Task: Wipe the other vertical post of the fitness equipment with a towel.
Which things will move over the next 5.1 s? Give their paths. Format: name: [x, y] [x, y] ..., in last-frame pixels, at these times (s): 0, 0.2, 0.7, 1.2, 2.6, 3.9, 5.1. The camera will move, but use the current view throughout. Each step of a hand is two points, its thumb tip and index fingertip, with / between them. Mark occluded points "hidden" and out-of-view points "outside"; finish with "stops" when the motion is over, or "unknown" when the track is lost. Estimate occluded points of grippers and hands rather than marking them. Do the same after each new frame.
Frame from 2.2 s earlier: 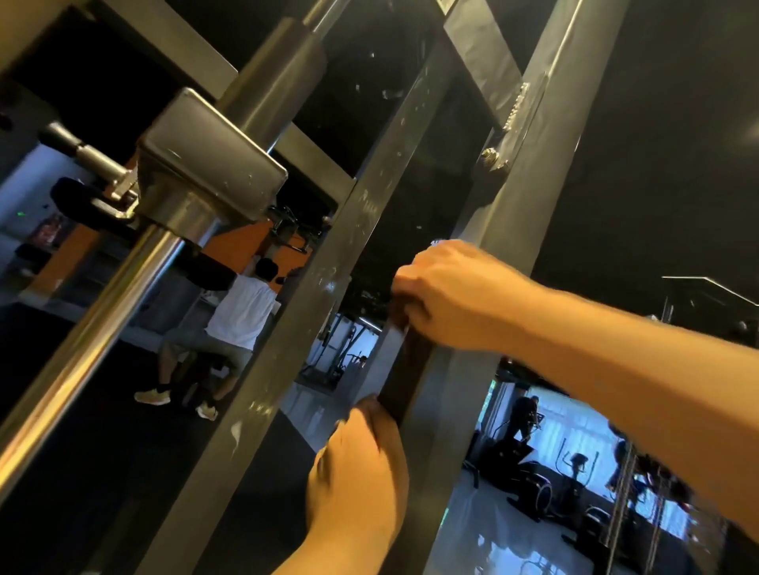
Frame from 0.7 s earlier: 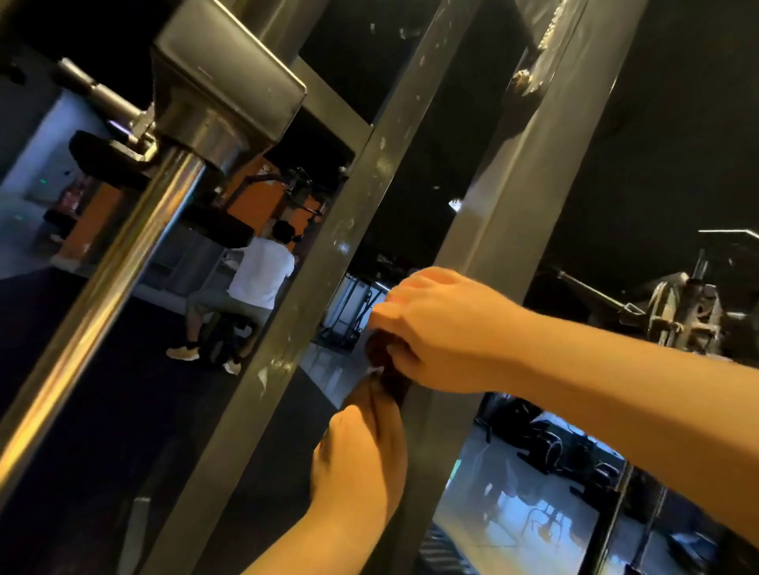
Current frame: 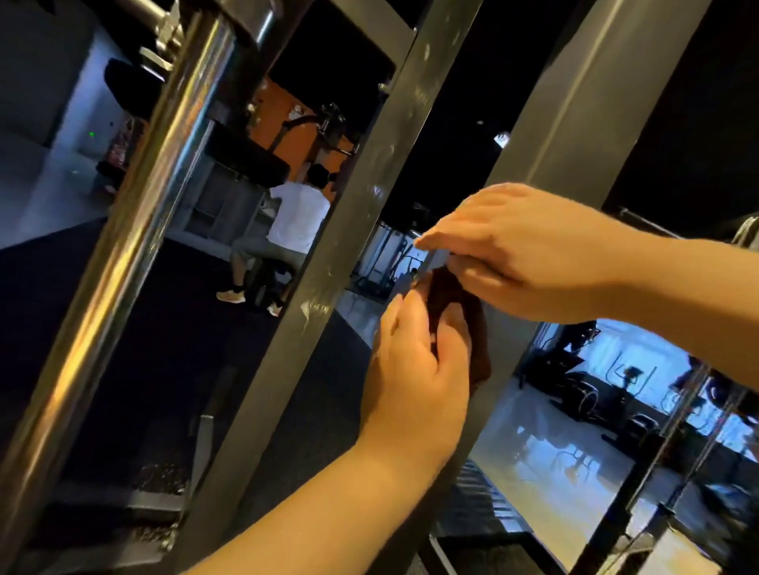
brown towel: [458, 320] [412, 409] [404, 432] [385, 464] [540, 149] outside [497, 254]
left hand: [451, 301]/[453, 273] [392, 387]/[393, 350] [396, 420]/[381, 370] [372, 438]/[375, 404] [556, 127]/[551, 102] outside [496, 278]/[510, 210]
right hand: [452, 259]/[420, 255] [436, 255]/[470, 271] [496, 181]/[490, 174] [483, 197]/[474, 198] [559, 45]/[526, 51] [638, 46]/outside [569, 171]/[601, 115]

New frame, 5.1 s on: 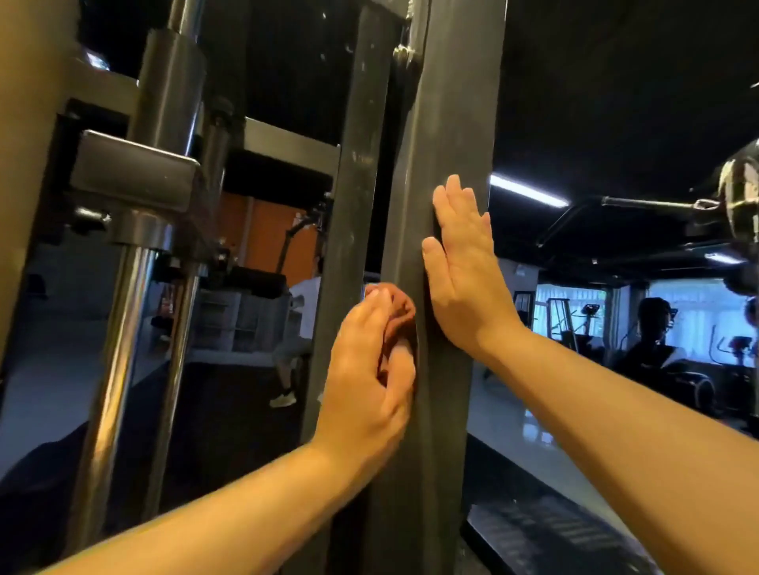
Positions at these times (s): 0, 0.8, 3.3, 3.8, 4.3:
brown towel: [395, 325] [416, 360] hidden outside outside
left hand: [401, 345]/[392, 287] [442, 387]/[433, 331] unknown
right hand: [431, 239]/[442, 188] [445, 341]/[445, 290] unknown

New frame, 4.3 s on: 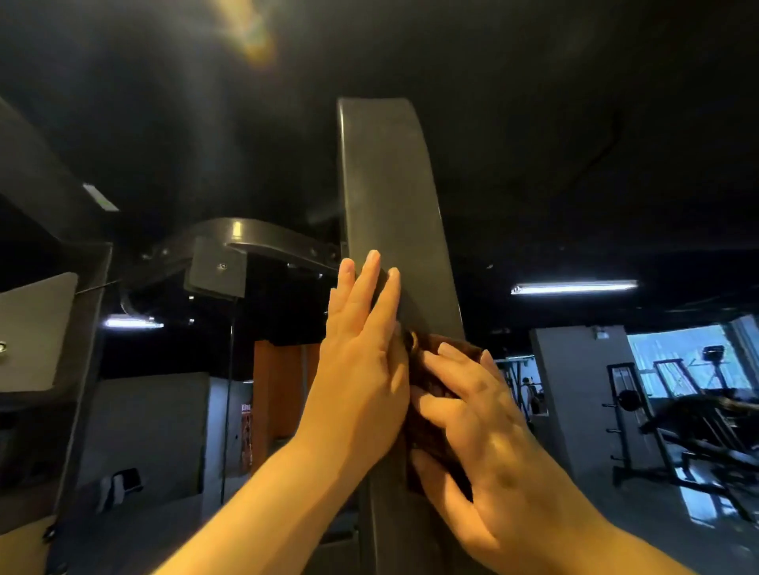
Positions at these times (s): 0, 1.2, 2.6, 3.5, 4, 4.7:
brown towel: [439, 403] [486, 283] [439, 194] [443, 224] [432, 217] [416, 172]
left hand: [393, 330]/[389, 264] [426, 200]/[425, 160] [429, 184]/[417, 150] [425, 188]/[412, 155] [425, 187]/[412, 156] [407, 187]/[407, 173]
right hand: [415, 454]/[401, 396] [478, 289]/[485, 254] [445, 187]/[443, 160] [458, 209]/[444, 190] [443, 206]/[438, 180] [437, 163]/[425, 149]

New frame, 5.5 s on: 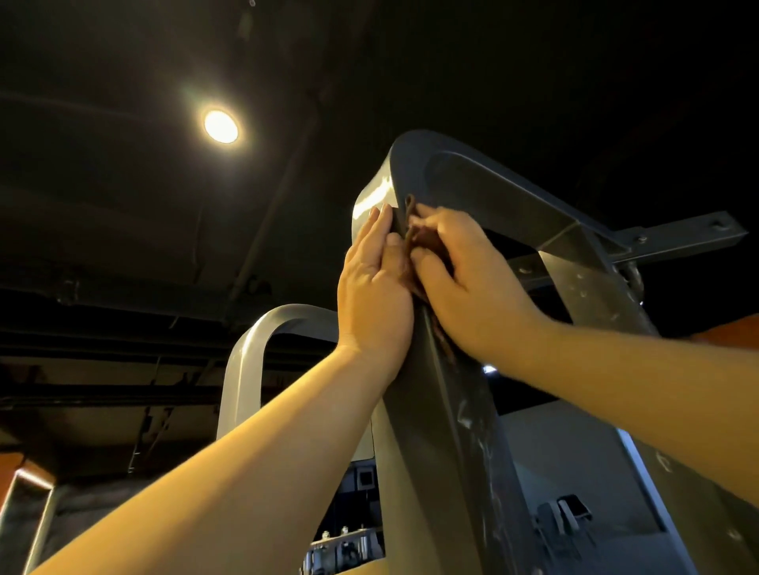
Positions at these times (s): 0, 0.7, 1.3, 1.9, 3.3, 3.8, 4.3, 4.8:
brown towel: [423, 249] [440, 319] [427, 305] [447, 341] [485, 487] [476, 476] [460, 447] [470, 452]
left hand: [392, 238]/[385, 210] [396, 295]/[387, 253] [408, 340]/[395, 277] [404, 331]/[394, 285] [419, 425]/[409, 368] [416, 442]/[409, 379] [424, 481]/[416, 408] [421, 501]/[412, 427]
right hand: [416, 250]/[405, 237] [436, 315]/[421, 270] [422, 298]/[416, 262] [438, 339]/[423, 302] [496, 517]/[454, 427] [478, 535]/[445, 436] [459, 515]/[435, 426] [475, 490]/[447, 402]

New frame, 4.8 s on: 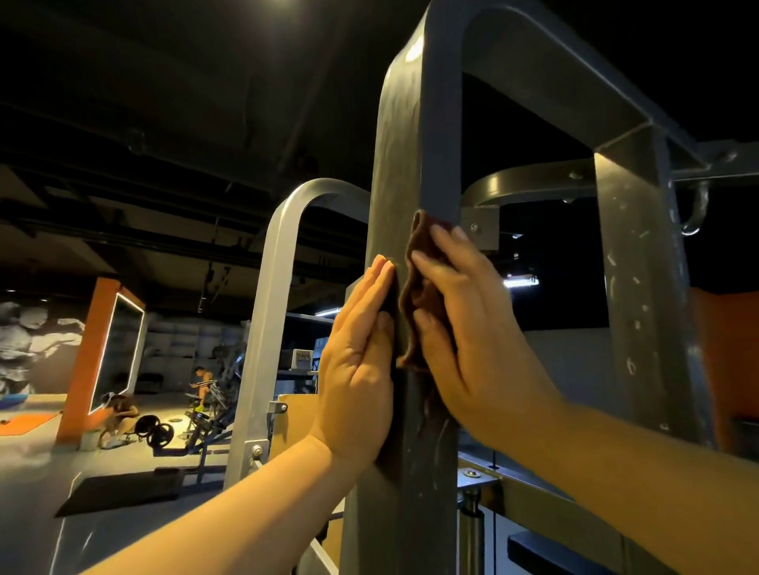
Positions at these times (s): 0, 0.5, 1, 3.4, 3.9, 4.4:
brown towel: [423, 290] [426, 270] [420, 310] [416, 425] [419, 402] [418, 347]
left hand: [382, 320]/[389, 271] [384, 347]/[390, 295] [381, 384]/[384, 319] unknown
right hand: [419, 314]/[417, 254] [425, 292]/[423, 245] [417, 332]/[425, 274] [407, 460]/[412, 383] [403, 418]/[416, 356] [420, 373]/[426, 303]

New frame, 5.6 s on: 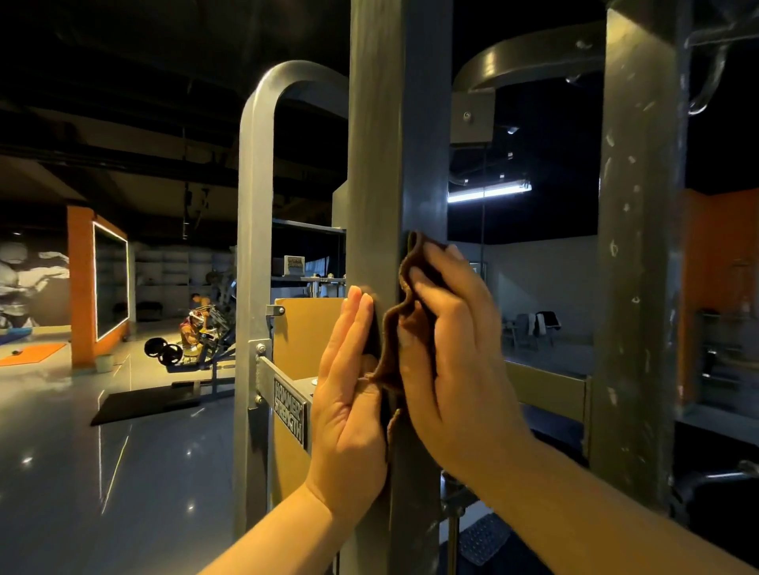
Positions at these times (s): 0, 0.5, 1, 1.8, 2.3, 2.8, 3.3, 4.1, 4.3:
brown towel: [404, 320] [409, 419] [414, 510] [406, 524] [413, 456] outside outside outside outside

